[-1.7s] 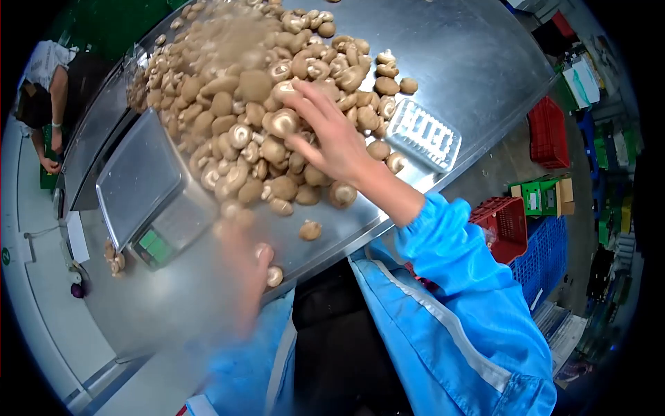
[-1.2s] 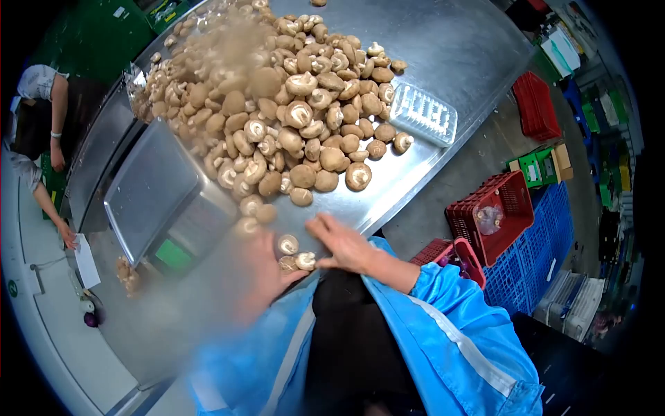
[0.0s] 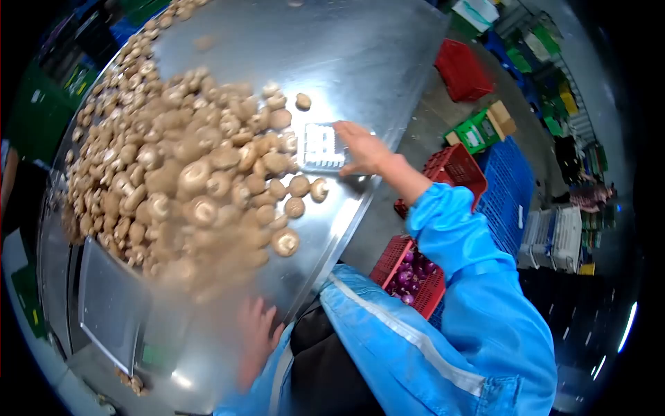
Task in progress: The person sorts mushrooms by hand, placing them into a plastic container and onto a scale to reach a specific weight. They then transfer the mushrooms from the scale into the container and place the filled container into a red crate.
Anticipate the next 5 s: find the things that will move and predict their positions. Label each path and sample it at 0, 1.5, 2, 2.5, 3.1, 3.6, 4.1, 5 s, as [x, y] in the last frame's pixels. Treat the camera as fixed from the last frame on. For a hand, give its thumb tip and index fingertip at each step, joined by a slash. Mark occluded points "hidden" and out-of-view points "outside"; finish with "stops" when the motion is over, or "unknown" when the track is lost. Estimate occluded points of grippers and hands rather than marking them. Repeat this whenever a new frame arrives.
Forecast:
clear plastic tray: [328, 148] hidden [288, 322] [291, 303] [273, 307] [242, 246] [250, 264] hidden

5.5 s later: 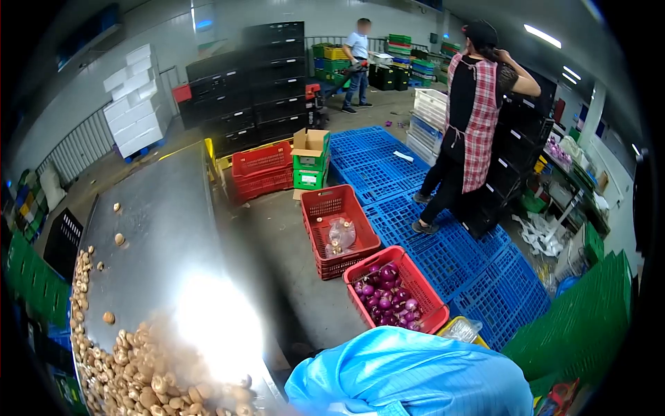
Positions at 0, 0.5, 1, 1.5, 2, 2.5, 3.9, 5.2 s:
round brown mushroom: hidden hidden [244, 410] outside outside outside hidden hidden

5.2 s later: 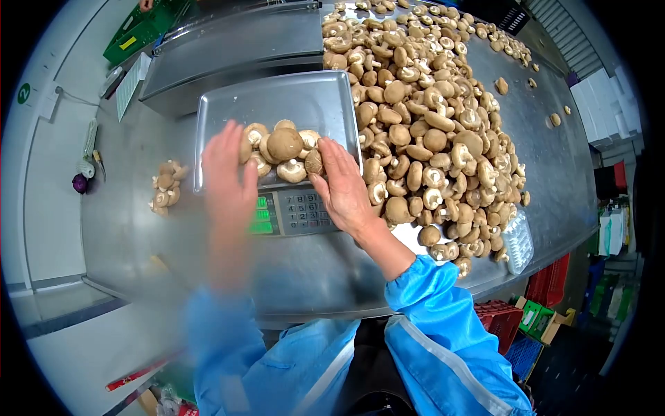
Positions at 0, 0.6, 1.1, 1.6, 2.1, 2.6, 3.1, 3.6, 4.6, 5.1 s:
clear plastic tray: [517, 240] [517, 240] [517, 240] [517, 240] [517, 240] [515, 235] [521, 241] [437, 316] [416, 227] [415, 249]
left hand: [249, 161]/[241, 128] [215, 182]/[199, 157] [337, 277]/[329, 248] [401, 266]/[396, 228] [429, 279]/[443, 261] [448, 275]/[451, 255] [452, 284]/[462, 272] [418, 297]/[417, 293] [392, 214]/[399, 212] [390, 255]/[396, 253]
right hand: [315, 177]/[325, 140] [375, 221]/[378, 194] [411, 282]/[415, 266] [451, 272]/[474, 255] [507, 261]/[529, 244] [507, 247]/[525, 232] [520, 247]/[531, 238] [451, 312]/[442, 301] [450, 236]/[445, 225] [447, 271]/[446, 256]

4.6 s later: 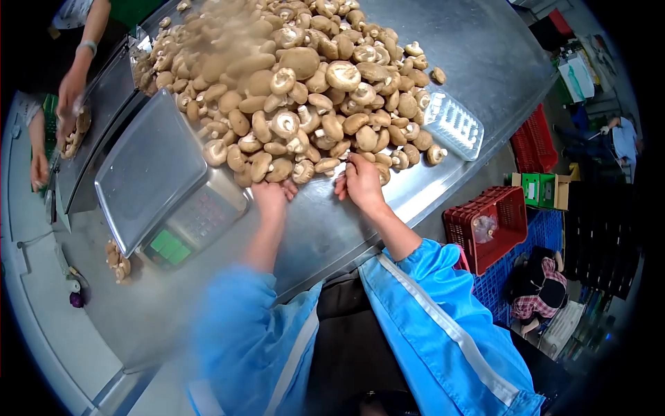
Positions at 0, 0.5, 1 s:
clear plastic tray: [306, 175] [310, 199] [250, 202]
left hand: [276, 176]/[283, 170] [285, 220]/[291, 214] [226, 251]/[196, 212]
right hand: [348, 164]/[341, 155] [364, 203]/[359, 186] [309, 200]/[301, 179]

